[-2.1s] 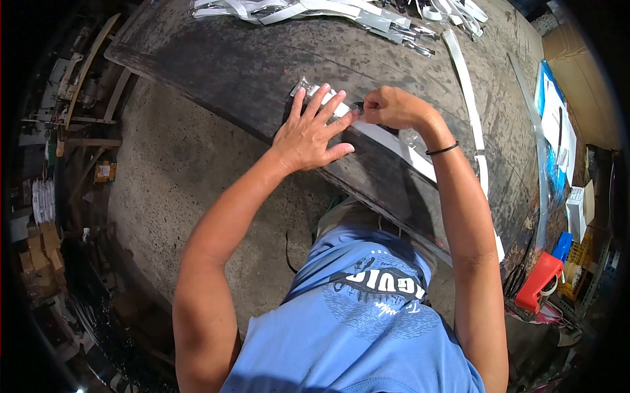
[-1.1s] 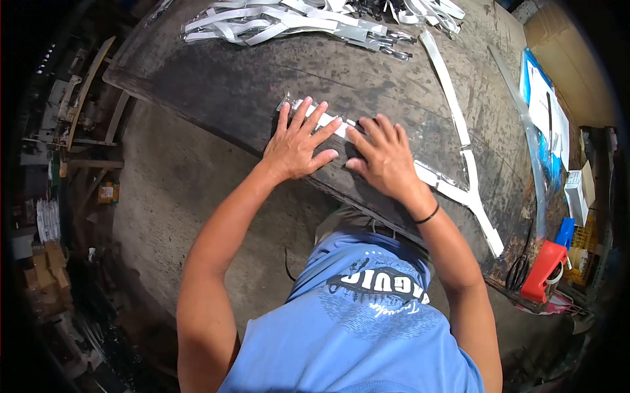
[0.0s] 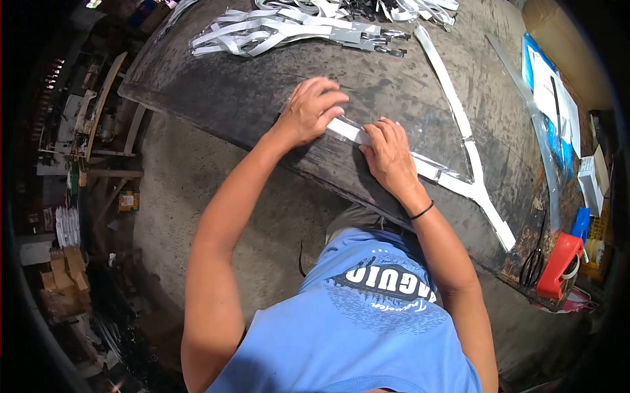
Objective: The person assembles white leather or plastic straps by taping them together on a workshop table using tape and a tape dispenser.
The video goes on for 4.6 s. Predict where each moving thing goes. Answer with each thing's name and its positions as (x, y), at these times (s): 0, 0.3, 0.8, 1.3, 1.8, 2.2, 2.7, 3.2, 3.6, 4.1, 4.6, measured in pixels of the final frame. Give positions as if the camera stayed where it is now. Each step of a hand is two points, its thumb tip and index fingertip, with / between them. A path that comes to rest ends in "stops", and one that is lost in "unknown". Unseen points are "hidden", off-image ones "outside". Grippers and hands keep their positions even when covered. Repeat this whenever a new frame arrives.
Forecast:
small piece of clear tape: hidden hidden hidden (564, 285) (560, 292) (557, 295) (557, 296) (555, 298) (551, 306) (517, 224) (501, 172)
left hand: (339, 113)/(343, 98) (341, 144)/(344, 121) (358, 168)/(349, 111) (417, 222)/(421, 191) (419, 219)/(420, 185) (418, 217)/(422, 184) (420, 221)/(420, 184) (420, 224)/(421, 183) (421, 219)/(423, 184) (510, 219)/(512, 213) (502, 170)/(497, 168)
right hand: (366, 148)/(368, 128) (367, 149)/(369, 130) (508, 231)/(511, 229) (565, 287)/(559, 290) (562, 294)/(567, 291) (558, 300)/(562, 297) (558, 302)/(562, 299) (555, 301)/(560, 300) (546, 304)/(557, 306) (522, 229)/(541, 197) (501, 176)/(499, 177)

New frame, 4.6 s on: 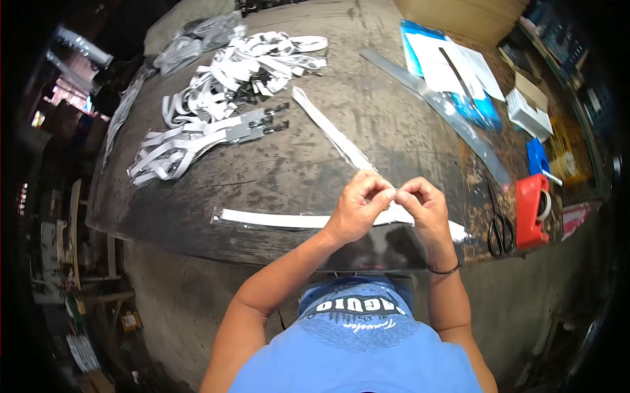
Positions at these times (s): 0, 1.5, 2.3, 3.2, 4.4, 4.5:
white Y-shaped suspender strap in clear wrap: (394, 211) (410, 227) (396, 212) (391, 210) (390, 218) (394, 222)
left hand: (391, 193)/(389, 193) (306, 105)/(305, 97) (317, 53)/(304, 58) (312, 65)/(307, 65) (302, 76)/(302, 72) (309, 91)/(314, 82)
right hand: (398, 196)/(399, 196) (421, 229)/(438, 195) (329, 96)/(344, 77) (326, 98)/(349, 75) (318, 106)/(337, 82) (322, 107)/(337, 77)

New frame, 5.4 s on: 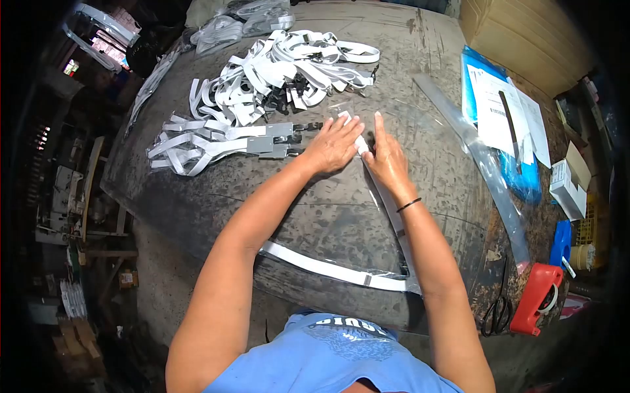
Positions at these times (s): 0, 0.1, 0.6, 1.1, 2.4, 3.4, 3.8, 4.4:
white Y-shaped suspender strap in clear wrap: (412, 283) (415, 283) (419, 285) (421, 285) (419, 284) (410, 277) (416, 274) (416, 254)
small piece of clear tape: hidden hidden (380, 131) (363, 140) hidden hidden hidden hidden
left hand: (355, 144)/(359, 122) (361, 156)/(361, 129) (365, 177)/(362, 132) (363, 183)/(364, 134) (363, 185)/(363, 134) (373, 175)/(378, 142) (399, 262)/(420, 233) (446, 284)/(448, 265)
right hand: (369, 155)/(381, 114) (372, 154)/(382, 113) (380, 131)/(381, 130) (363, 143)/(368, 148) (362, 149)/(371, 148) (501, 302)/(505, 290) (451, 311)/(462, 304) (505, 308)/(510, 305)

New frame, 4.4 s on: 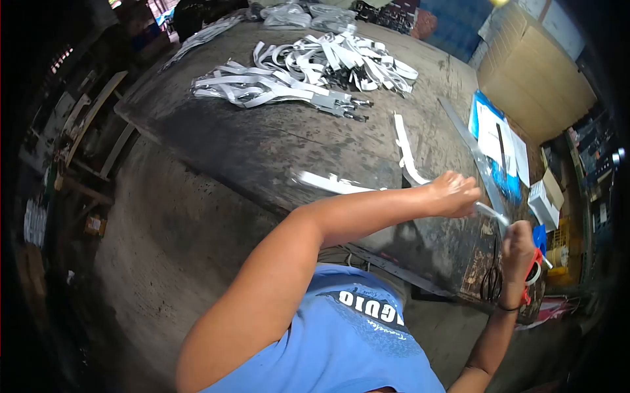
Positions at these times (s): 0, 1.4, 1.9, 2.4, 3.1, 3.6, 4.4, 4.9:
white Y-shaped suspender strap in clear wrap: (443, 192) hidden (361, 33) (292, 90) stops
white Y-shaped suspender strap with tag: hidden hidden hidden hidden hidden (331, 49) outside (514, 16)

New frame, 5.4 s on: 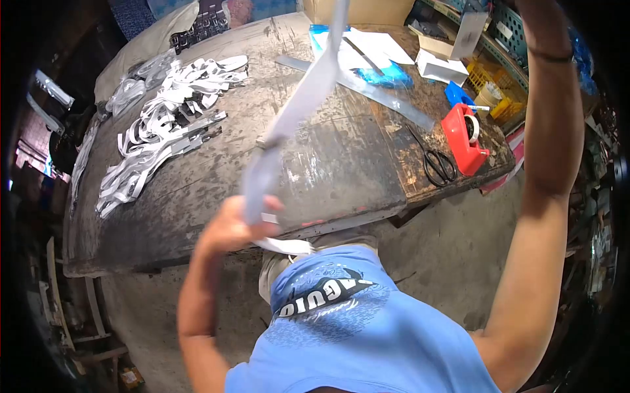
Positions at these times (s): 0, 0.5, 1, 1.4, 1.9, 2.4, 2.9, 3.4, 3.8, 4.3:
white Y-shaped suspender strap with tag: (212, 133) (241, 191) (244, 187) stops
black scissors: (433, 159) (433, 159) (433, 159) (433, 159) (433, 159) (433, 159) (428, 154) (440, 155) (424, 172) (423, 174)
clear plastic sleeve: hidden (364, 85) (355, 81) (371, 60) (343, 103) (337, 122) (353, 135) (358, 137) (361, 132) (363, 132)

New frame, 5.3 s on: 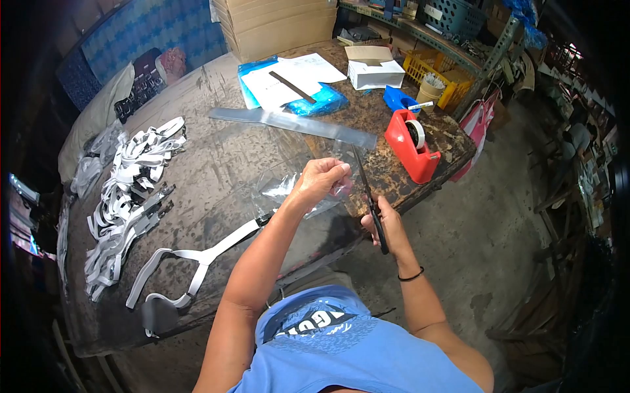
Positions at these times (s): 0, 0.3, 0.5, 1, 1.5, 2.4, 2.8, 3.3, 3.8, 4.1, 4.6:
black scissors: (371, 201) (373, 199) (372, 198) (372, 197) (377, 195) (312, 149) stops
clear plastic sleeve: (290, 187) (291, 189) (291, 189) (294, 188) (294, 191) (315, 156) (210, 175) (230, 183) (222, 187) stops
left hand: (347, 166)/(348, 175) (351, 169)/(352, 176) (352, 169)/(352, 176) (354, 170)/(355, 178) (353, 172)/(353, 179) (284, 205)/(286, 203) (142, 222)/(136, 225) (131, 248)/(122, 245) (133, 220)/(119, 198) (157, 202)/(145, 179) (186, 221)/(175, 198)
right hand: (362, 216)/(366, 196) (363, 215)/(368, 195) (362, 215)/(368, 193) (364, 211)/(367, 194) (363, 199)/(377, 183) (403, 62)/(399, 61) (314, 101)/(317, 106) (317, 128)/(323, 124) (347, 119)/(351, 118) (317, 110)/(322, 100) (255, 108)/(260, 106)

